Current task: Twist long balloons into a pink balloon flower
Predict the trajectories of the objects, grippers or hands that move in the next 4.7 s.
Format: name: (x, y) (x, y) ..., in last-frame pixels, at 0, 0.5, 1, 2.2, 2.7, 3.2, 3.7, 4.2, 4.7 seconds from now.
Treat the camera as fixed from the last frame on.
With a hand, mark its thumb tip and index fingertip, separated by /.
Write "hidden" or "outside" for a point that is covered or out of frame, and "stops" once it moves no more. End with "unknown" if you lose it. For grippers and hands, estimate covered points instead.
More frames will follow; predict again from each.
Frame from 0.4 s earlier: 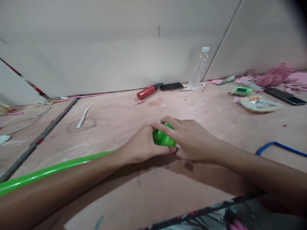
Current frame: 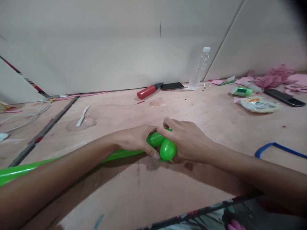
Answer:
long green balloon: (114, 155) (79, 153) (77, 154) (88, 139) (89, 130) (91, 128) (92, 129) (87, 141) (88, 141)
left hand: (161, 159)/(168, 140) (167, 150)/(168, 132) (168, 147)/(160, 138) (159, 136)/(149, 129) (156, 135)/(148, 128) (153, 140)/(150, 135) (157, 137)/(149, 130) (168, 142)/(157, 139) (169, 145)/(171, 140)
right hand: (167, 150)/(160, 134) (166, 147)/(159, 129) (167, 146)/(159, 136) (170, 132)/(168, 126) (165, 137)/(166, 126) (166, 140)/(170, 140) (164, 140)/(165, 130) (175, 120)/(163, 120) (185, 147)/(161, 136)

